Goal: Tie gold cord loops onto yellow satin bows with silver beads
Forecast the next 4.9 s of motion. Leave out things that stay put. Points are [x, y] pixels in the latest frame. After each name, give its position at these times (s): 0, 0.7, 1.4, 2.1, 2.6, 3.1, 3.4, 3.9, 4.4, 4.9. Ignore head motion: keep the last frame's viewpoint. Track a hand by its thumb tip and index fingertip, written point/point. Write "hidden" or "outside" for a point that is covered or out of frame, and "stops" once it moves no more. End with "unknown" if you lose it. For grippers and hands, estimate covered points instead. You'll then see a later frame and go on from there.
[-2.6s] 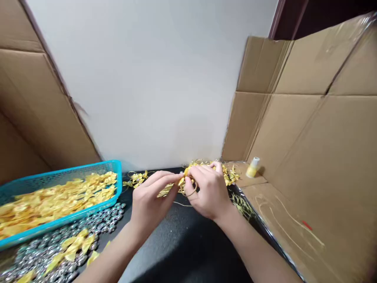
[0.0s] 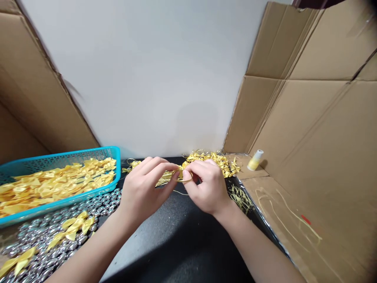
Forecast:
left hand: [177, 172]/[177, 173] [171, 171]/[172, 176] [180, 175]/[180, 173] [181, 174]/[178, 180] [181, 171]/[177, 178] [178, 166]/[178, 175] [178, 169]/[175, 177] [178, 167]/[174, 176] [187, 185]/[185, 169] [178, 176]/[180, 174]
right hand: [186, 171]/[187, 182] [190, 167]/[192, 179] [185, 171]/[186, 179] [189, 169]/[190, 177] [184, 171]/[183, 168] [187, 164]/[186, 168] [182, 172]/[186, 174] [182, 173]/[179, 161] [186, 167]/[185, 166] [183, 170]/[185, 169]

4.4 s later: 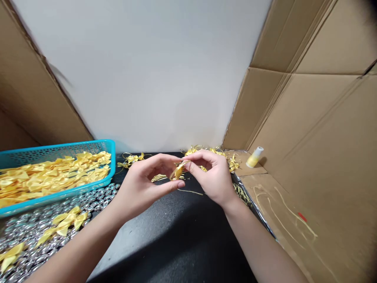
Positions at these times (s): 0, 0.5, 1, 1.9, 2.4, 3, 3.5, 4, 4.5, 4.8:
yellow satin bow with silver bead and gold cord loop: [178, 170] [178, 167] [179, 167] [177, 168] [179, 171] [178, 175] [176, 173] [179, 168] [178, 165] [178, 161]
left hand: [184, 182]/[182, 165] [175, 173]/[177, 170] [172, 172]/[173, 170] [174, 167]/[172, 168] [179, 170]/[175, 169] [177, 172]/[172, 173] [173, 168]/[167, 170] [169, 171]/[173, 174] [173, 169]/[173, 173] [169, 164]/[167, 173]
right hand: [184, 163]/[183, 162] [181, 166]/[183, 165] [182, 166]/[185, 163] [182, 170]/[188, 161] [186, 167]/[187, 165] [189, 173]/[187, 179] [192, 172]/[187, 179] [182, 168]/[187, 180] [182, 167]/[187, 180] [188, 164]/[191, 176]

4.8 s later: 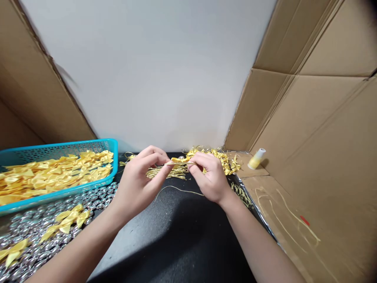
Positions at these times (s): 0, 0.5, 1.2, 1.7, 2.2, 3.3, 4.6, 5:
yellow satin bow with silver bead and gold cord loop: [180, 161] [179, 161] [179, 168] [179, 169] [179, 166] [178, 165] [181, 166] [181, 171]
left hand: [171, 164]/[169, 173] [168, 162]/[167, 168] [174, 163]/[174, 165] [175, 167]/[174, 167] [175, 166]/[172, 167] [173, 166]/[171, 170] [178, 166]/[176, 158] [174, 162]/[176, 157]
right hand: [190, 165]/[192, 177] [187, 165]/[195, 177] [182, 169]/[187, 173] [185, 166]/[189, 175] [181, 168]/[189, 181] [184, 167]/[185, 174] [204, 152]/[200, 154] [186, 169]/[189, 174]

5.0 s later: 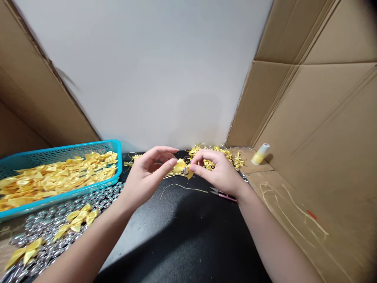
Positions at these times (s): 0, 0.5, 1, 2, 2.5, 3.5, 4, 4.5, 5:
yellow satin bow with silver bead and gold cord loop: [184, 169] [184, 180] [184, 182] [184, 171] [195, 183] [187, 170] [186, 169] [187, 168] [203, 183]
left hand: [177, 160]/[178, 155] [178, 177]/[176, 183] [180, 180]/[176, 185] [181, 165]/[179, 162] [188, 172]/[194, 175] [184, 164]/[182, 170] [180, 163]/[181, 169] [181, 169]/[182, 167] [196, 184]/[197, 189]
right hand: [189, 167]/[192, 172] [186, 178]/[189, 174] [188, 180]/[193, 182] [192, 169]/[193, 169] [193, 166]/[197, 173] [188, 168]/[195, 181] [192, 167]/[197, 179] [192, 163]/[196, 173] [221, 197]/[221, 195]

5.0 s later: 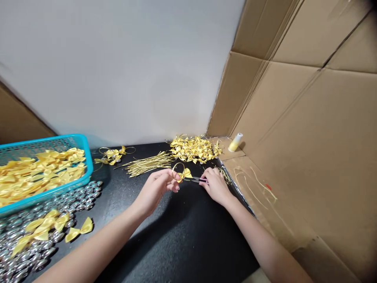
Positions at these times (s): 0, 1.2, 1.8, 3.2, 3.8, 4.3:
yellow satin bow with silver bead and gold cord loop: [183, 175] [189, 183] [188, 184] [194, 141] hidden hidden
pink thread snips: [200, 180] [202, 189] [202, 190] [199, 183] stops
left hand: [177, 176]/[178, 181] [189, 190]/[186, 190] [188, 190]/[188, 189] [196, 141]/[195, 140] [97, 205]/[98, 199] [89, 235]/[88, 221]
right hand: [201, 184]/[201, 182] [201, 190]/[199, 186] [202, 191]/[198, 186] [198, 186]/[195, 183] [199, 184]/[195, 182] [201, 183]/[199, 179]

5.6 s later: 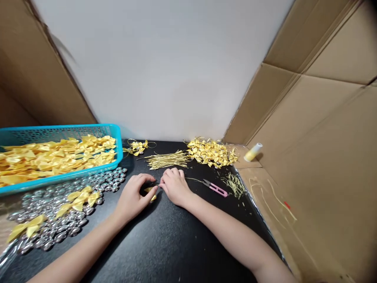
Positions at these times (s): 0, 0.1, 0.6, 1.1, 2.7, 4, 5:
thin yellow thread with needle: [191, 178] [192, 179] [196, 180] [201, 181] [192, 209] [187, 210] [189, 213]
left hand: [158, 187]/[156, 183] [159, 189]/[158, 183] [170, 193]/[169, 189] [189, 197]/[189, 209] [171, 250]/[162, 265] [187, 189]/[188, 200] [189, 192]/[193, 193]
right hand: [159, 184]/[161, 184] [158, 184]/[160, 184] [162, 170]/[162, 176] [232, 147]/[235, 156] [221, 173]/[223, 170] [193, 188]/[189, 179] [194, 192]/[194, 197]

